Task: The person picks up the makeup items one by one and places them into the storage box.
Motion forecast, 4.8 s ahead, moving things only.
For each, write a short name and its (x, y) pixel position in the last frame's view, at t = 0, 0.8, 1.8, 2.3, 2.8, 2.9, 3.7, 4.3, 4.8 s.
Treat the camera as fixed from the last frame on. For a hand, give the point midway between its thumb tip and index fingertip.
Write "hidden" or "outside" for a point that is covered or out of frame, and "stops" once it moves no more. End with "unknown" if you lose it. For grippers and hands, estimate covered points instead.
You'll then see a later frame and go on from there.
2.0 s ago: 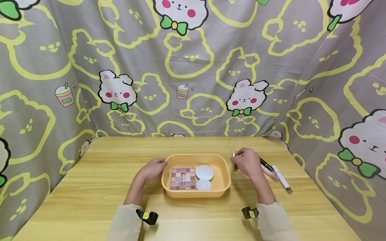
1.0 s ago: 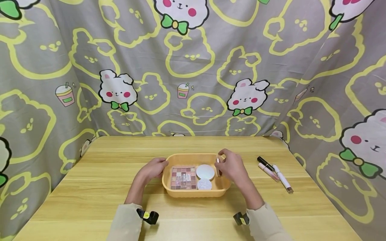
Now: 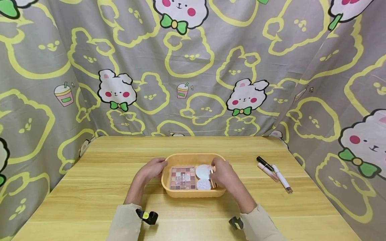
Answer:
right hand: (212, 172) (212, 177) (215, 182) (217, 182) (218, 182) (218, 183) (215, 182) (220, 157) (228, 152)

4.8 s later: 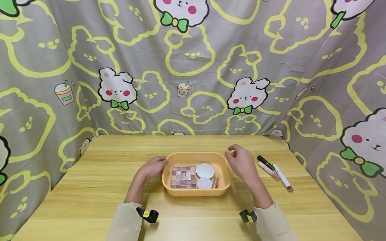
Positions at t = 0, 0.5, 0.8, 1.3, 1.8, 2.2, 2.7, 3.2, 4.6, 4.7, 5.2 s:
right hand: (228, 151) (234, 149) (239, 148) (249, 149) (257, 152) (261, 154) (263, 158) (265, 164) (266, 167) stops

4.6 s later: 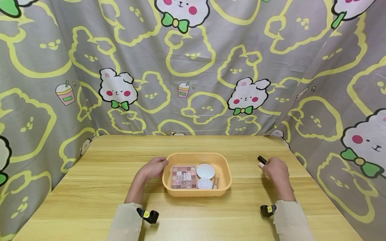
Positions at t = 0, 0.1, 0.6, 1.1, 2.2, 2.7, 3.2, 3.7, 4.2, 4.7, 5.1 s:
pink lip gloss tube: (268, 171) (268, 171) (267, 171) (264, 171) (263, 171) (259, 169) (255, 166) (250, 164) (244, 162) (239, 161) (233, 161)
right hand: (266, 168) (266, 168) (266, 169) (264, 169) (262, 172) (259, 167) (256, 164) (251, 159) (245, 158) (239, 155) (233, 154)

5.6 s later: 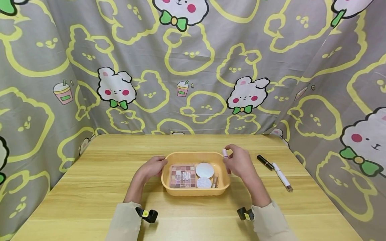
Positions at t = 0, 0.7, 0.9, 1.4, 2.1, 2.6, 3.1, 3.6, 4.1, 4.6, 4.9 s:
pink lip gloss tube: (227, 161) (218, 166) (218, 168) (217, 170) hidden hidden hidden hidden (219, 175) hidden hidden
right hand: (225, 154) (217, 161) (217, 163) (215, 165) (217, 168) (217, 169) (217, 171) (217, 170) (215, 159) (213, 173) (212, 178)

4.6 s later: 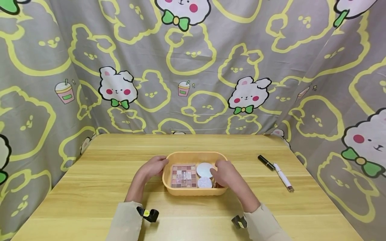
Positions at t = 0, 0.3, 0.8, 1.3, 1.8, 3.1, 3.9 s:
right hand: (214, 173) (214, 178) (216, 185) (215, 185) (216, 185) (248, 147) (274, 153)

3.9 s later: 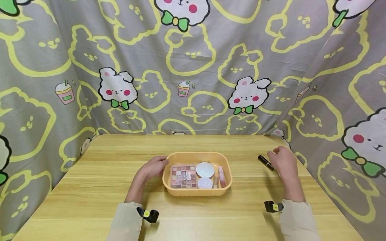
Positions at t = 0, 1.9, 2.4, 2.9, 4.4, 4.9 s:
right hand: (274, 153) (283, 176) stops

